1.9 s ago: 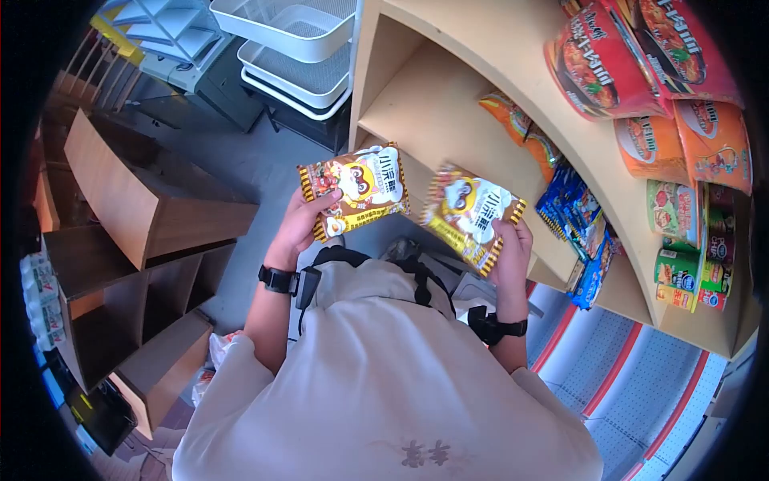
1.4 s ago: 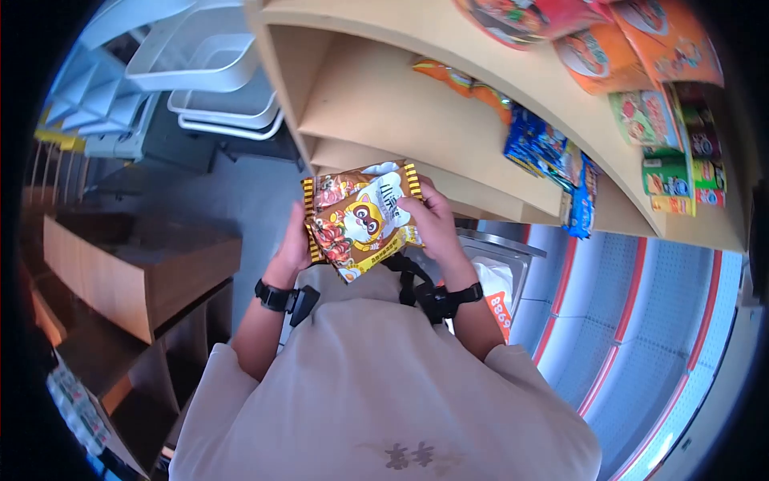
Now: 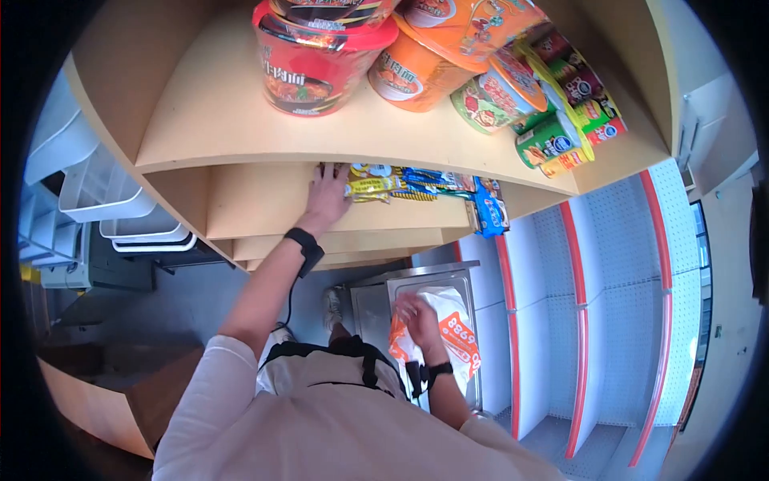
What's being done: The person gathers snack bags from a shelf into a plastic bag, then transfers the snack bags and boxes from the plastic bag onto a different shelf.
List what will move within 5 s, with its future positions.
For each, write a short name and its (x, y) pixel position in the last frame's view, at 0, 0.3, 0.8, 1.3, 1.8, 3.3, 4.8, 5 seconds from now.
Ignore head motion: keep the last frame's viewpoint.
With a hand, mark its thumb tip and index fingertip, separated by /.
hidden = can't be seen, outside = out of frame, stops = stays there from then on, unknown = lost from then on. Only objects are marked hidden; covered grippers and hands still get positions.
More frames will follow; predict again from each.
yellow and brown raccoon noodle packet: (371, 176) (365, 168) stops
empty white and orange plastic bag: (437, 331) (437, 331) (432, 347) (429, 342) (387, 384) (248, 471) hidden hidden
left hand: (349, 200)/(347, 162) (347, 203)/(342, 155) (291, 433)/(277, 423) outside outside outside outside outside
right hand: (414, 299)/(406, 293) (426, 372)/(426, 369) (429, 377)/(433, 359) (459, 358)/(459, 348) (339, 395)/(347, 391) outside outside outside

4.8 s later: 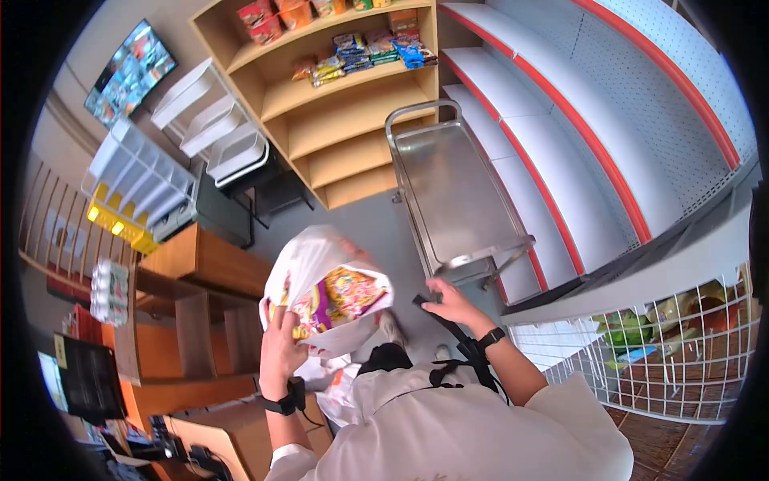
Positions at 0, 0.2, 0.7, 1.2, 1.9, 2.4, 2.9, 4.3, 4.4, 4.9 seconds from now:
white plastic bag of snacks: (327, 292) (349, 212) (425, 153) (435, 111) (440, 120) stops
yellow and purple snack bag: hidden hidden (410, 87) (410, 87) (423, 55) (369, 38) (278, 93) (291, 56) stops
yellow and purple snack bag: hidden hidden (436, 109) (436, 109) (436, 109) (436, 109) (439, 103) (306, 76) (289, 72) (279, 79)
left hand: (297, 344)/(295, 324) (305, 254)/(312, 233) (349, 106)/(355, 101) (379, 72)/(382, 68) (369, 68)/(372, 66) (371, 56)/(373, 52) (272, 92)/(269, 89) (296, 75)/(299, 75) (281, 68)/(284, 69) (281, 77)/(277, 69)
right hand: (425, 308)/(429, 284) (381, 228)/(387, 177) (476, 110)/(470, 121) (484, 70)/(484, 79) (435, 83)/(436, 66) (372, 61)/(375, 56) (431, 117)/(438, 101) (324, 76)/(326, 62) (333, 78)/(336, 66) (368, 100)/(370, 96)

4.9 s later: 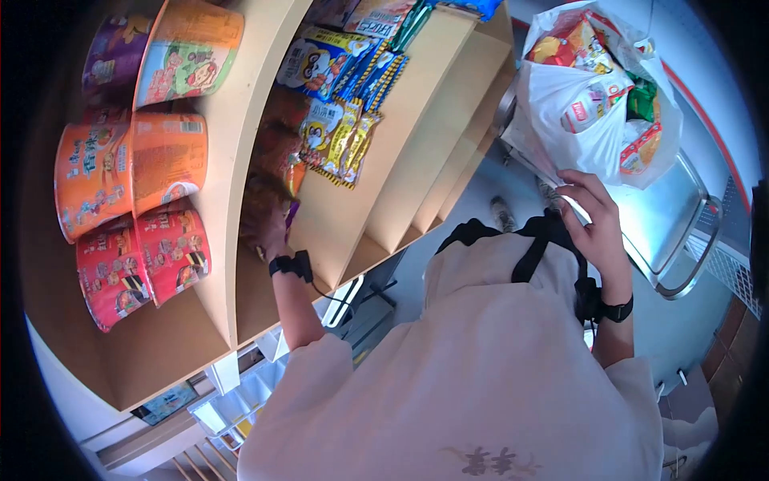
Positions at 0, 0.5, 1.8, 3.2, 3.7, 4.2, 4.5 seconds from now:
white and orange snack bag: (592, 106) (592, 106) (610, 88) hidden hidden hidden hidden
left hand: (270, 203)/(251, 199) (332, 186)/(325, 176) (581, 121)/(565, 66) (645, 93)/(640, 83) (618, 91)/(607, 80) (624, 91)/(625, 82) (599, 51)/(604, 26)
right hand: (568, 205)/(565, 192) (625, 138)/(632, 121) (616, 141)/(616, 78) unknown

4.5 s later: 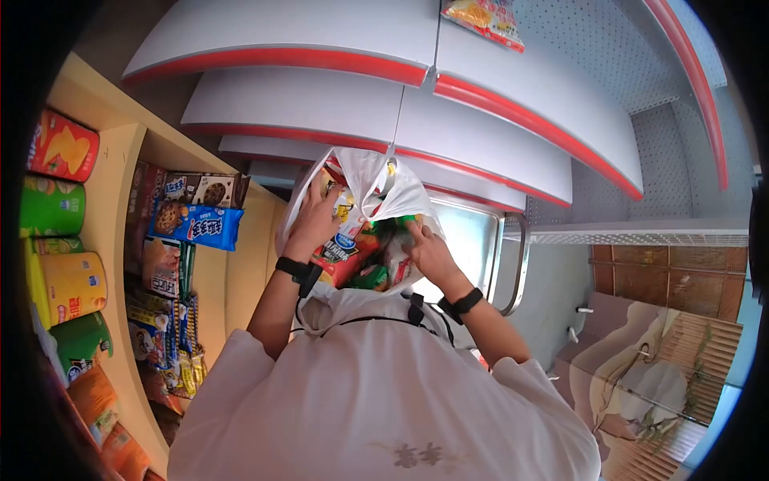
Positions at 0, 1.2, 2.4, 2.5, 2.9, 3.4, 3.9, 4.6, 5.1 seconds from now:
white and orange snack bag: (400, 255) (490, 161) (545, 42) stops
white and orange snack bag: (345, 214) (345, 214) (345, 214) (347, 196) (348, 202) (466, 234) (596, 85) (585, 76) (585, 76)
left hand: (335, 215)/(336, 183) (372, 185)/(375, 144) (338, 212)/(328, 188) (335, 199)/(324, 171) (331, 195)/(326, 167) (381, 202)/(383, 198) (364, 184)/(361, 183) (384, 182)/(390, 137) (376, 210)/(392, 177)
right hand: (412, 254)/(408, 247) (533, 169)/(532, 146) (388, 235)/(386, 224) (366, 239)/(365, 221) (354, 225)/(367, 198) (486, 262)/(500, 233) (615, 105)/(609, 103) (436, 242)/(427, 220) (446, 205)/(460, 176)

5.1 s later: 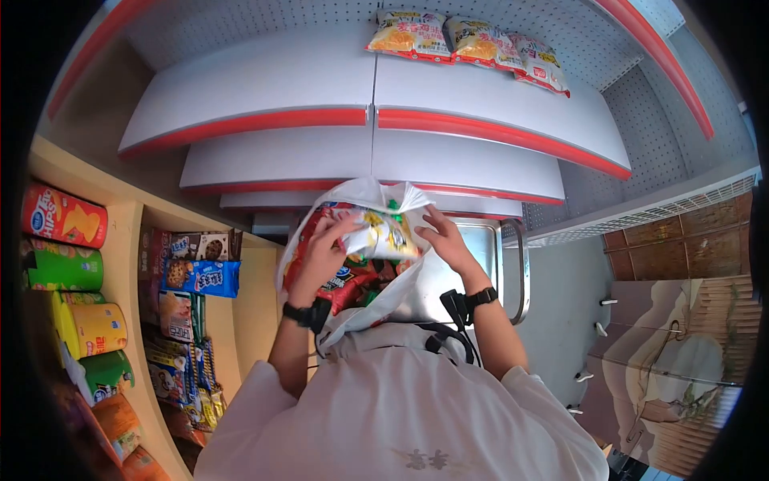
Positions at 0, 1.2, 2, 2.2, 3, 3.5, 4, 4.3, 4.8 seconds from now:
white and orange snack bag: (380, 234) (574, 79) (582, 90) stops
red tomato chip bag: (340, 283) (340, 283) (340, 283) (340, 283) (376, 224) (442, 48) (416, 59) (407, 59) (404, 60)
red tomato chip bag: hidden (319, 230) (319, 230) (319, 230) (319, 230) (319, 230) (319, 230) (317, 226) (336, 236)
left hand: (350, 246)/(356, 214) (392, 307)/(387, 294) (309, 276)/(288, 253) (294, 282)/(276, 256) (386, 281)/(384, 280) (398, 267)/(405, 260) (352, 273)/(346, 265) (350, 235)/(325, 216) (328, 248)/(327, 239)
right hand: (418, 230)/(430, 199) (591, 88)/(591, 89) (423, 284)/(417, 275) (421, 276)/(416, 267) (450, 223)/(423, 210) (455, 68)/(461, 45) (442, 61)/(447, 50) (448, 85)/(454, 56) (498, 193)/(494, 180)

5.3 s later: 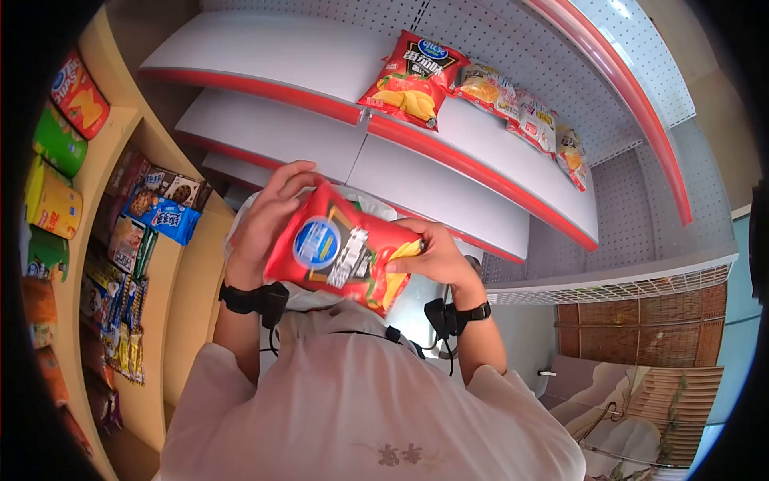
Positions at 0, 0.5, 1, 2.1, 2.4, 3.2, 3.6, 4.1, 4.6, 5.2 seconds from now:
white plastic bag of snacks: (306, 253) (306, 253) (306, 253) (312, 231) stops
red tomato chip bag: (342, 250) (386, 228) (489, 107) (483, 106) stops
green chip bag: (308, 221) (308, 221) (308, 221) (308, 221) (322, 212) (396, 269) (553, 188) (535, 144) stops
green chip bag: (349, 227) (349, 227) (349, 227) (349, 227) (349, 227) (349, 227) (349, 227) (349, 227) (355, 218) (359, 257)
left hand: (288, 208)/(312, 198) (348, 247)/(348, 198) (325, 266)/(325, 244) (316, 197)/(326, 175) (322, 239)/(309, 202) (390, 318)/(384, 263) (364, 250)/(366, 215) (351, 185)/(343, 202) (361, 226)/(346, 216) (312, 243)/(320, 226)
right hand: (387, 271)/(381, 231) (408, 260)/(412, 208) (509, 119)/(503, 115) (413, 277)/(413, 268) (388, 281)/(384, 272) (387, 270)/(392, 255) (559, 203)/(567, 187) (544, 154)/(549, 145) (531, 185)/(553, 166) (451, 266)/(449, 234)

